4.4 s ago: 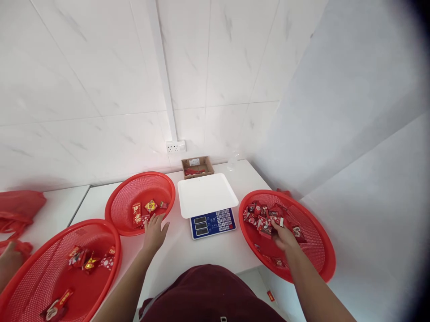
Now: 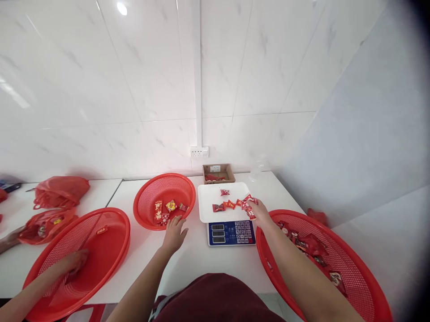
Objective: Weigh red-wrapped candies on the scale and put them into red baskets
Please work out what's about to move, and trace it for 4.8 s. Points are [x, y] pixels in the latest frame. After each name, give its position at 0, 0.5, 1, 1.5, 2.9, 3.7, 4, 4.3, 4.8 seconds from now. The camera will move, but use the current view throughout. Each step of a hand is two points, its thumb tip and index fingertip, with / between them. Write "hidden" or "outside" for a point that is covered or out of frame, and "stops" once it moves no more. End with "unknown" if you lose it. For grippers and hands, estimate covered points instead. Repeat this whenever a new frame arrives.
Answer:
right hand: [244, 200]/[246, 199] [255, 208]/[256, 209] unknown

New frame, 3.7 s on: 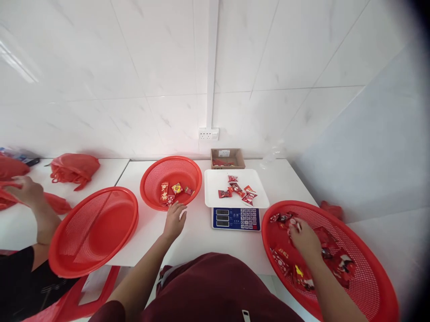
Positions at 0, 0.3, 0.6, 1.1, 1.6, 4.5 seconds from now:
small red basket: [171, 182] [171, 182] [171, 182] [171, 182] [171, 182] [150, 175]
left hand: [185, 211]/[188, 208] [192, 211]/[196, 207] [191, 213]/[194, 209] [192, 213]/[195, 209] [192, 214]/[196, 210] [155, 196]/[161, 190]
right hand: [290, 225]/[291, 218] [285, 254]/[301, 248] [279, 249]/[300, 246] stops

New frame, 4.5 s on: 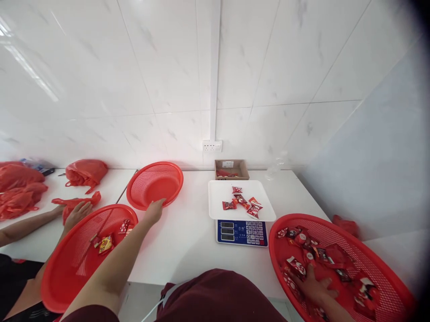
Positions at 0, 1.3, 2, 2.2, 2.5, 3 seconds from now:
small red basket: [155, 185] [181, 222] [189, 209] stops
dark red wrapped candy: [229, 205] [229, 205] [229, 205] [234, 205] [228, 208] [183, 212]
left hand: [159, 206]/[166, 200] [197, 240]/[195, 241] [230, 214]/[234, 203] [229, 213]/[236, 208] [223, 212]/[230, 210] [223, 214]/[221, 200]

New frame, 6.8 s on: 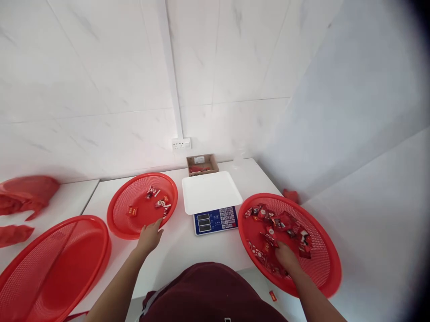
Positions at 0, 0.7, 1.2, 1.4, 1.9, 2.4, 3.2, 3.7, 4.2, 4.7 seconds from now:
dark red candy with white logo: hidden hidden hidden hidden hidden hidden [288, 220] [283, 216] [277, 212] [228, 191]
large red packet with gold print: hidden hidden hidden hidden hidden hidden hidden hidden [278, 211] [234, 198]
left hand: [160, 229]/[163, 220] [183, 230]/[184, 219] [224, 243]/[224, 228] [250, 246]/[242, 231] [256, 239]/[249, 234] [259, 240]/[252, 232] [231, 235]/[225, 230] [216, 242]/[211, 239] [200, 249]/[197, 244] [204, 251]/[200, 244]
right hand: [279, 248]/[272, 241] [267, 216]/[272, 208] [276, 227]/[272, 224] [275, 227]/[276, 217] [276, 259]/[263, 237] [268, 225]/[265, 215] [280, 221]/[276, 221] [262, 238]/[252, 229] [273, 209]/[272, 209] [231, 184]/[231, 186]

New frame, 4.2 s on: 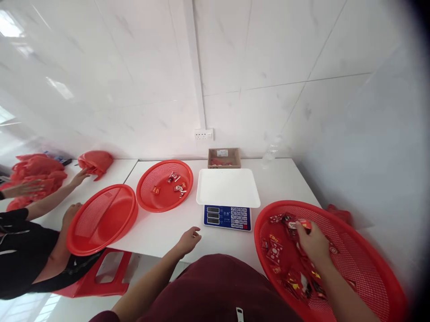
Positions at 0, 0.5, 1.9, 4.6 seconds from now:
dark red candy with white logo: [294, 225] [230, 187] stops
large red packet with gold print: [306, 226] [248, 198] [240, 190] [240, 190]
left hand: [202, 236]/[201, 231] [205, 239]/[204, 232] [211, 237]/[210, 232] [211, 230]/[211, 221]
right hand: [297, 222]/[299, 222] [247, 183]/[247, 185] [283, 230]/[283, 227] [282, 205]/[279, 211]

